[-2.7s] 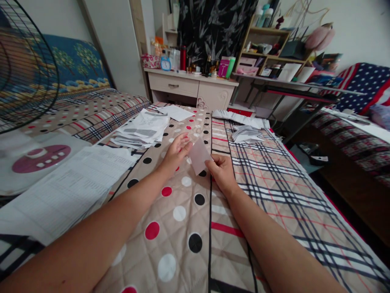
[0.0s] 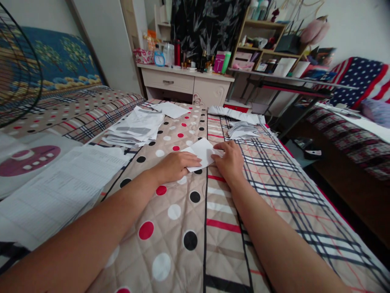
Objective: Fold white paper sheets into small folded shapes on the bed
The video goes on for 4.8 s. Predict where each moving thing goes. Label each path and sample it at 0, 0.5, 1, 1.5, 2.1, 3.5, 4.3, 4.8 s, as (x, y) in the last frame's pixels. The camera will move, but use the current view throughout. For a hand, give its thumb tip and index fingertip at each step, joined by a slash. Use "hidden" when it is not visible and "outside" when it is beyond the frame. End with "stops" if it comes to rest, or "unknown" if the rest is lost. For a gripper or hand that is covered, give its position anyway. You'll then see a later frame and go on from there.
small folded white paper: (201, 154) (193, 165) (193, 161) stops
left hand: (184, 168)/(203, 167) (198, 185)/(201, 188) (196, 180)/(199, 180) (197, 178)/(193, 183) (190, 172)/(181, 179) (186, 170)/(179, 181) stops
right hand: (214, 155)/(214, 149) (207, 166)/(208, 163) (207, 171)/(209, 167) stops

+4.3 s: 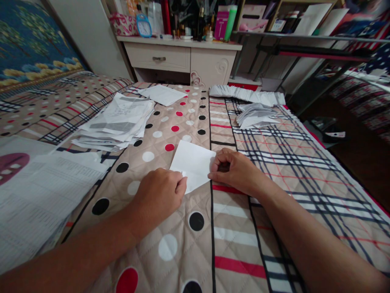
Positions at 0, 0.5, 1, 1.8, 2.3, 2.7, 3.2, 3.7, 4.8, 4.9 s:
small folded white paper: (193, 164) (193, 164) (194, 163) (195, 162) (195, 161) (195, 165) (194, 165) (194, 164) (198, 156) (196, 158)
left hand: (183, 178)/(175, 189) (182, 178)/(174, 189) (182, 179)/(185, 179) (198, 177)/(188, 176) (202, 179)/(189, 176) (180, 192)/(189, 179) (172, 199)/(189, 179) (172, 200)/(188, 179) (171, 163)/(181, 165) (168, 157)/(179, 161)
right hand: (210, 175)/(214, 174) (210, 175)/(214, 174) (210, 175)/(214, 174) (210, 175)/(214, 174) (210, 175)/(214, 174) (210, 175)/(214, 174) (206, 168)/(216, 170) (197, 181)/(211, 180) (218, 163)/(211, 151) (214, 172)/(205, 165)

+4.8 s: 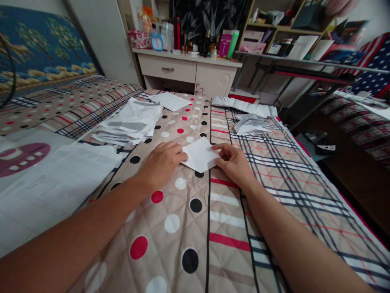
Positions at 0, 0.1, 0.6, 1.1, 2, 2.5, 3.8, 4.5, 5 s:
small folded white paper: (200, 155) (198, 156) (196, 162) (197, 166) (194, 162) stops
left hand: (177, 159)/(185, 161) (175, 154)/(183, 158) (176, 153)/(185, 156) (185, 170)/(189, 170) (185, 177)/(188, 177) (185, 177)/(193, 163) (194, 178)/(194, 164) (190, 171)/(195, 164) (191, 179)/(195, 163)
right hand: (217, 161)/(211, 151) (213, 168)/(205, 163) (211, 166)/(201, 158) (208, 182)/(192, 180) (200, 168)/(206, 169) (199, 165)/(203, 167) stops

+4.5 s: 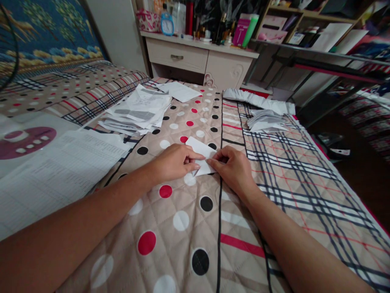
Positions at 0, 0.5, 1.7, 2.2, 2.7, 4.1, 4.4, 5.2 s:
left hand: (200, 167)/(205, 160) (200, 176)/(205, 158) (200, 170)/(208, 157) (199, 171)/(206, 161) (200, 171)/(208, 162) (200, 181)/(208, 152) (205, 172)/(207, 150) (204, 159)/(207, 136)
right hand: (210, 159)/(214, 162) (209, 160)/(214, 162) (208, 160)/(213, 159) (208, 161)/(214, 163) (209, 167)/(216, 168) (203, 172)/(210, 168) (207, 165)/(213, 163) (209, 160)/(217, 149)

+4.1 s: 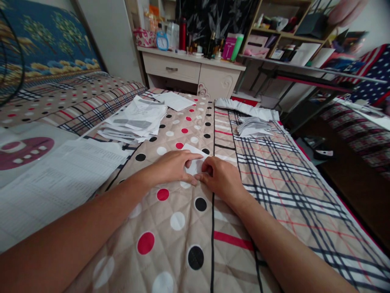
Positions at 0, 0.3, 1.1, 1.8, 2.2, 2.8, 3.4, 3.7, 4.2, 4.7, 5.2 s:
small folded white paper: (196, 163) (197, 162) (199, 163) (199, 165) (200, 169) stops
left hand: (195, 184)/(201, 156) (199, 176)/(201, 155) (198, 164)/(201, 142) (199, 166)/(199, 151) (196, 163)/(196, 158) (195, 162)/(198, 156) (195, 163)/(201, 154) (195, 163)/(199, 155) (195, 163)/(196, 164) (187, 164)/(195, 168) (189, 172)/(196, 173)
right hand: (197, 176)/(204, 172) (201, 169)/(207, 167) (203, 164)/(210, 154) (206, 162)/(207, 154) (211, 158)/(209, 156) (210, 161)/(204, 154) (209, 161)/(205, 153) (210, 161)/(208, 158) (212, 162)/(206, 165) (215, 163)/(205, 168) (214, 164)/(206, 169)

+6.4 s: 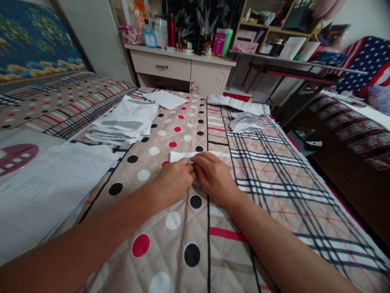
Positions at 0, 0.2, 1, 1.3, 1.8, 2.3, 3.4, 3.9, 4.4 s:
small folded white paper: (190, 159) (190, 162) (195, 163) (194, 162) (204, 152) (200, 146) (209, 148) stops
left hand: (189, 179)/(194, 176) (192, 184)/(197, 173) (194, 188)/(199, 175) (195, 186)/(199, 174) (198, 173)/(201, 168) (201, 153)/(195, 150) (191, 156)/(179, 134) (181, 150)/(182, 145) (183, 152)/(191, 147)
right hand: (201, 165)/(190, 163) (200, 164)/(194, 163) (215, 144)/(217, 159) (207, 150)/(214, 163) (214, 147)/(217, 148) (212, 147)/(215, 147) (210, 152)/(216, 143) (205, 154)/(213, 145) (206, 153)/(212, 146)

